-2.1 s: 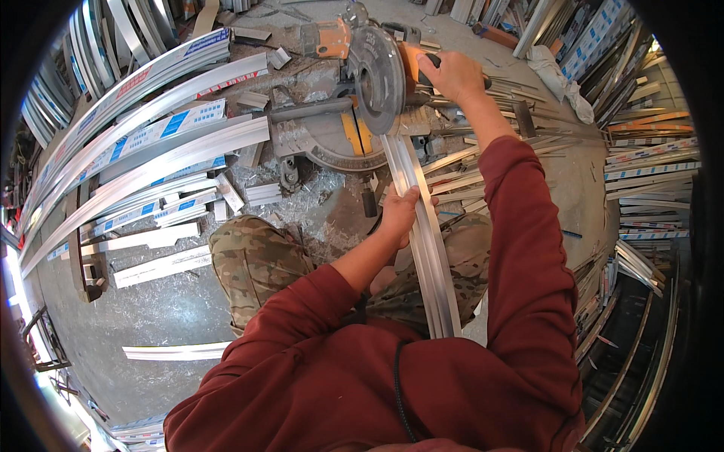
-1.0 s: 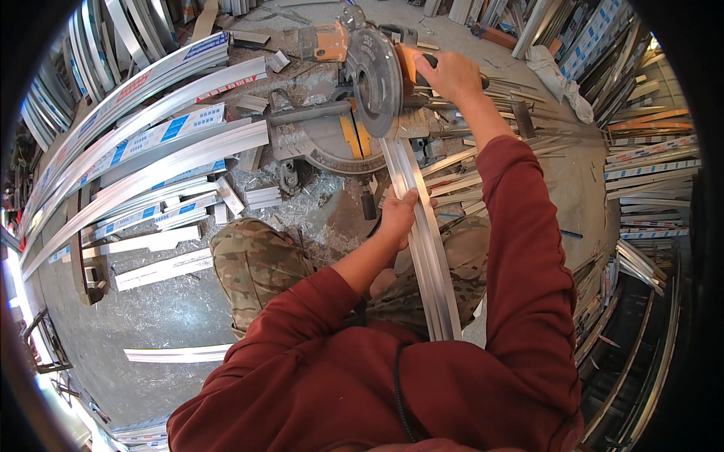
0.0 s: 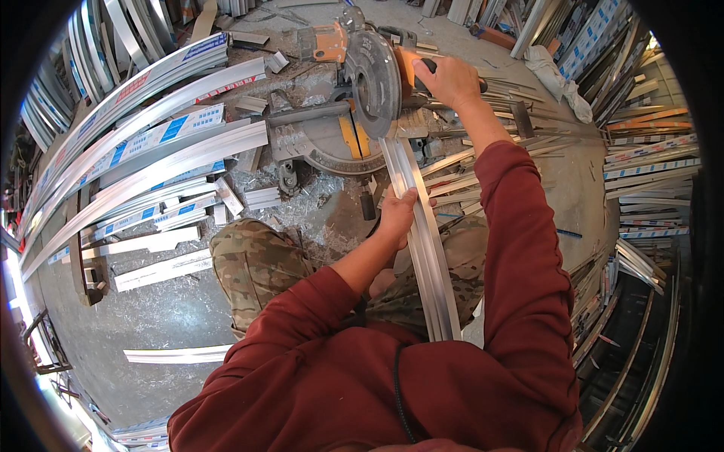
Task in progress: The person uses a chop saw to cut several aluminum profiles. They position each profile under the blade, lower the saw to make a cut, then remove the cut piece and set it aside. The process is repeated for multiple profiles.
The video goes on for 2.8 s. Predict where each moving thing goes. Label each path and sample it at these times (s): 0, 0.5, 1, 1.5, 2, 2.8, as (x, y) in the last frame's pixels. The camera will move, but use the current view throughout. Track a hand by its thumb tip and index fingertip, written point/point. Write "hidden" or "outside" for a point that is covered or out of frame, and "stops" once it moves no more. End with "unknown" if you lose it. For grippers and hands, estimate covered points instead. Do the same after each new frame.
long ribbed aluminum profile: (425, 237) (425, 238) (426, 237) (407, 232) (221, 278) (238, 237)
orange and gray chop saw head: (376, 84) (376, 83) (376, 83) (358, 58) stops
short silver aluminum profile: (181, 356) (181, 356) (181, 356) (181, 356) (181, 356) (195, 345)
left hand: (414, 189)/(413, 183) (414, 189)/(412, 182) (414, 190)/(413, 184) (382, 179)/(394, 178) (99, 288)/(104, 264) (246, 336)/(244, 348)
right hand: (415, 64)/(431, 72) (415, 64)/(432, 73) (414, 59)/(432, 69) (448, 70)/(450, 65) (475, 265)/(483, 252) (427, 279)/(439, 261)

